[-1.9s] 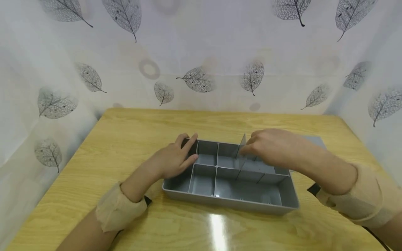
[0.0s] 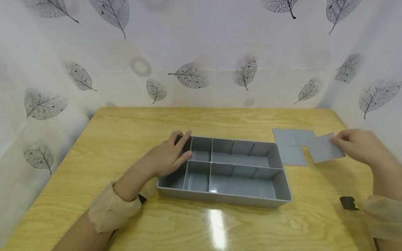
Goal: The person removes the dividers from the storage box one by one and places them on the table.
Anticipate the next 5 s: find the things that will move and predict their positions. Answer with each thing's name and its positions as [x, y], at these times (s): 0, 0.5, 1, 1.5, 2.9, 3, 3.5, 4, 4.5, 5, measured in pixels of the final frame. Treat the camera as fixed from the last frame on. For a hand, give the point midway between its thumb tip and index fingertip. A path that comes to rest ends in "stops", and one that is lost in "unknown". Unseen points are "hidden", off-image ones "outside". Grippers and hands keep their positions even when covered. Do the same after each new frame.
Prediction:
small gray divider: [325, 148] [320, 154] [318, 154] [317, 155] hidden hidden hidden hidden hidden hidden
small gray divider: [212, 150] [212, 150] [212, 150] [212, 150] [212, 150] [212, 150] [211, 155] [211, 157] [211, 153] [205, 133]
right hand: [334, 142] [329, 149] [330, 151] [327, 153] [234, 148] [225, 150] [217, 160] [216, 158] [218, 152] [213, 134]

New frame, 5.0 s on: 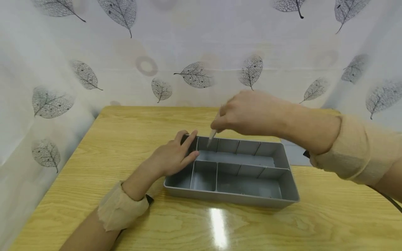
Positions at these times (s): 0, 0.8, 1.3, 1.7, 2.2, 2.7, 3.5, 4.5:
small gray divider: [213, 132] [300, 131] [314, 167] [309, 182] [309, 178] [310, 177] [306, 177] hidden
right hand: [221, 134] [311, 131] [326, 162] [321, 180] [320, 180] [320, 178] [319, 176] [225, 178]

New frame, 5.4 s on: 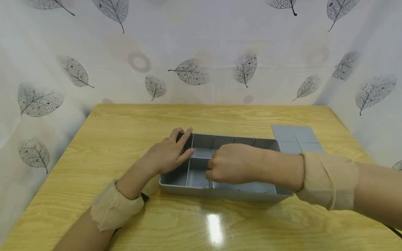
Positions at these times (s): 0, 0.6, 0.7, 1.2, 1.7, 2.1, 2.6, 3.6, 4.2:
small gray divider: [211, 181] [213, 177] [213, 177] [219, 156] [283, 137] [328, 157] [329, 174] [325, 174] [319, 171]
right hand: [219, 177] [219, 167] [218, 166] [235, 143] [299, 134] [339, 154] [341, 169] [332, 169] [318, 176]

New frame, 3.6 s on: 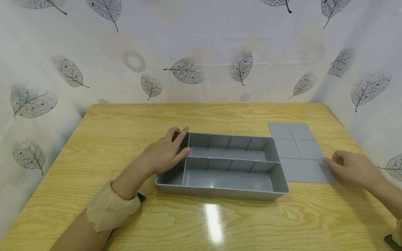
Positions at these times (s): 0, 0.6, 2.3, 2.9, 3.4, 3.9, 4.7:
small gray divider: [320, 171] [315, 168] [309, 181] stops
small gray divider: [189, 144] [189, 144] [189, 144] [186, 151] [186, 151] [186, 151] [189, 144]
left hand: [189, 139] [189, 139] [172, 131] stops
right hand: [328, 166] [314, 173] [248, 139] [190, 151] [191, 148] [191, 145] [190, 136]

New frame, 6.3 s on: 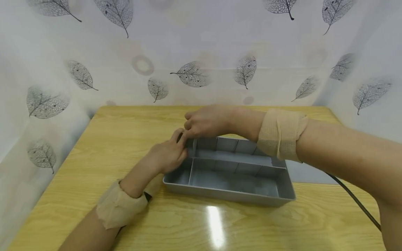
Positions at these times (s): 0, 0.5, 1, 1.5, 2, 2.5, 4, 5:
small gray divider: [194, 145] [210, 120] [301, 111] [338, 131] [332, 139] [327, 140] stops
right hand: [193, 136] [220, 116] [308, 111] [349, 127] [345, 141] [341, 139] [200, 160] [195, 172]

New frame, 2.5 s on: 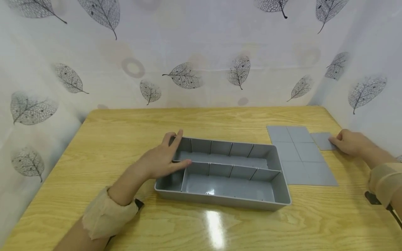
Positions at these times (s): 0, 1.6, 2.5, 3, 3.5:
small gray divider: [183, 178] [183, 178] [177, 180] [172, 181] [232, 132]
left hand: [187, 146] [181, 141] [182, 143] [179, 149] [184, 142]
right hand: [337, 139] [192, 165] [187, 178] [176, 167] [243, 130]

